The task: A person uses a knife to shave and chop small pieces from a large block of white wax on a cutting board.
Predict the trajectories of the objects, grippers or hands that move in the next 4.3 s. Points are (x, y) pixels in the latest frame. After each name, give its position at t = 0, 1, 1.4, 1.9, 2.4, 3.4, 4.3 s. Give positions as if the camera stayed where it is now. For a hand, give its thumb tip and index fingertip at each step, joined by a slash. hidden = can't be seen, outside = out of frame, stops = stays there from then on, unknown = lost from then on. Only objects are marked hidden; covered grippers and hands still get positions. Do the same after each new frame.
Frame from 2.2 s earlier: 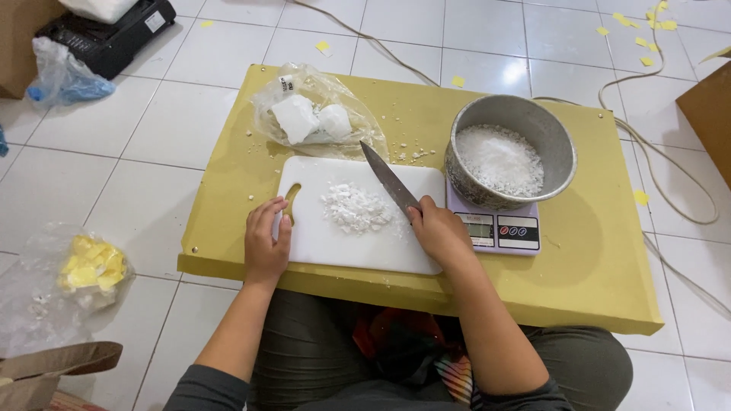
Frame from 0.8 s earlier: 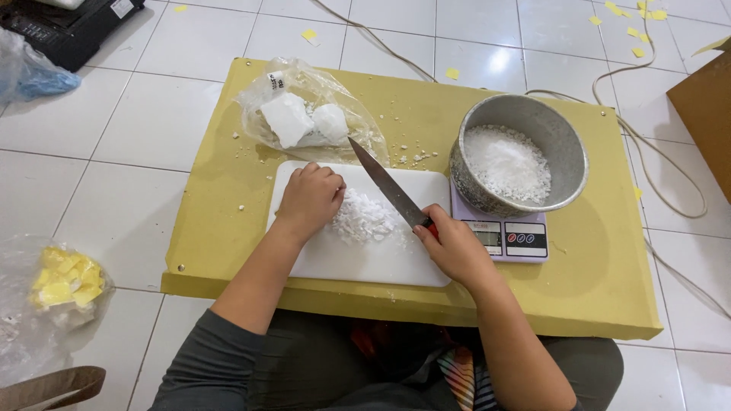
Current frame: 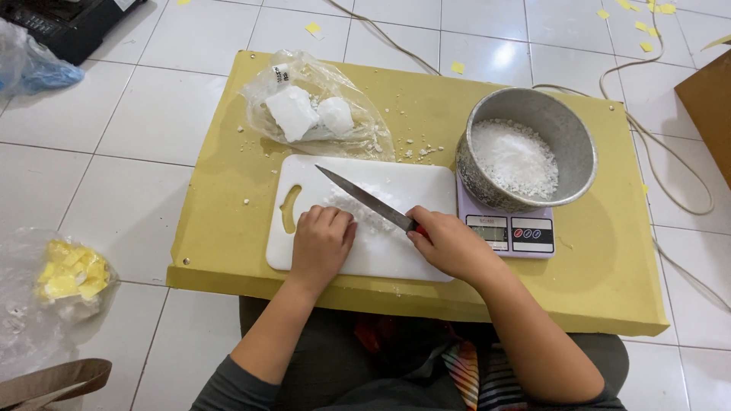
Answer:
kitchen knife with red and black handle: (375, 204) (371, 221) (365, 227) (364, 230) (378, 214) (378, 217) (379, 186)
left hand: (353, 224)/(350, 220) (321, 220)/(327, 197) (319, 219)/(327, 196) (318, 220)/(326, 199) (325, 225)/(331, 204) (326, 224)/(329, 204) (329, 225)/(306, 178)
right hand: (413, 234)/(411, 225) (401, 230)/(408, 231) (393, 241)/(401, 239) (388, 247)/(399, 240) (408, 225)/(416, 220) (401, 224)/(413, 222) (414, 201)/(417, 199)

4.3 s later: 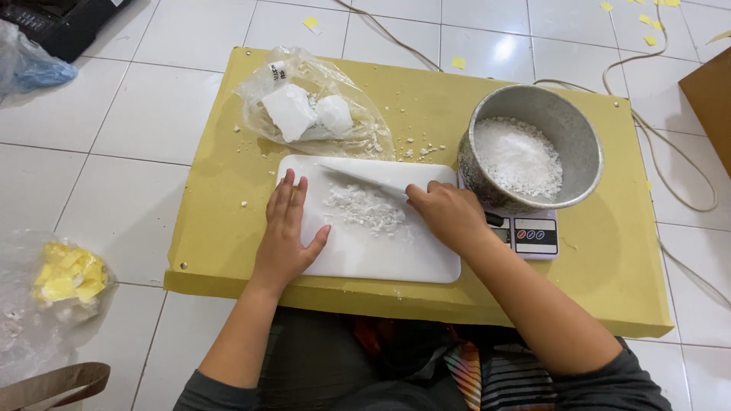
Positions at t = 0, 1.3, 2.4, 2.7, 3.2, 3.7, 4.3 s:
kitchen knife with red and black handle: (380, 187) (374, 215) (376, 217) (370, 209) (381, 207) (418, 199) (375, 205)
left hand: (329, 227)/(306, 180) (325, 229)/(327, 207) (328, 229)/(330, 207) (316, 226)/(304, 185) (318, 224)/(306, 185) (325, 216)/(322, 205) (335, 218)/(342, 198)
right hand: (415, 202)/(419, 200) (414, 222)/(402, 210) (406, 230)/(404, 226) (406, 226)/(410, 222) (419, 231)/(421, 226) (444, 227)/(446, 218) (420, 235)/(413, 221)

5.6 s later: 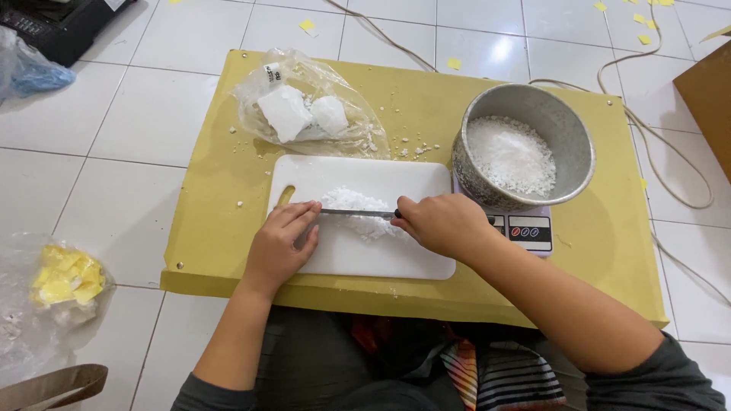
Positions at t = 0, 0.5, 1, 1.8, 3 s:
kitchen knife with red and black handle: (370, 213) (369, 207) (373, 218) (372, 197) (370, 200)
left hand: (319, 227)/(321, 210) (317, 227)/(319, 204) (318, 231)/(321, 211) (342, 215)/(341, 209) (394, 250)/(396, 248)
right hand: (403, 222)/(414, 217) (402, 218)/(412, 211) (401, 230)/(414, 225) (414, 220)/(429, 229) (410, 218)/(426, 227)

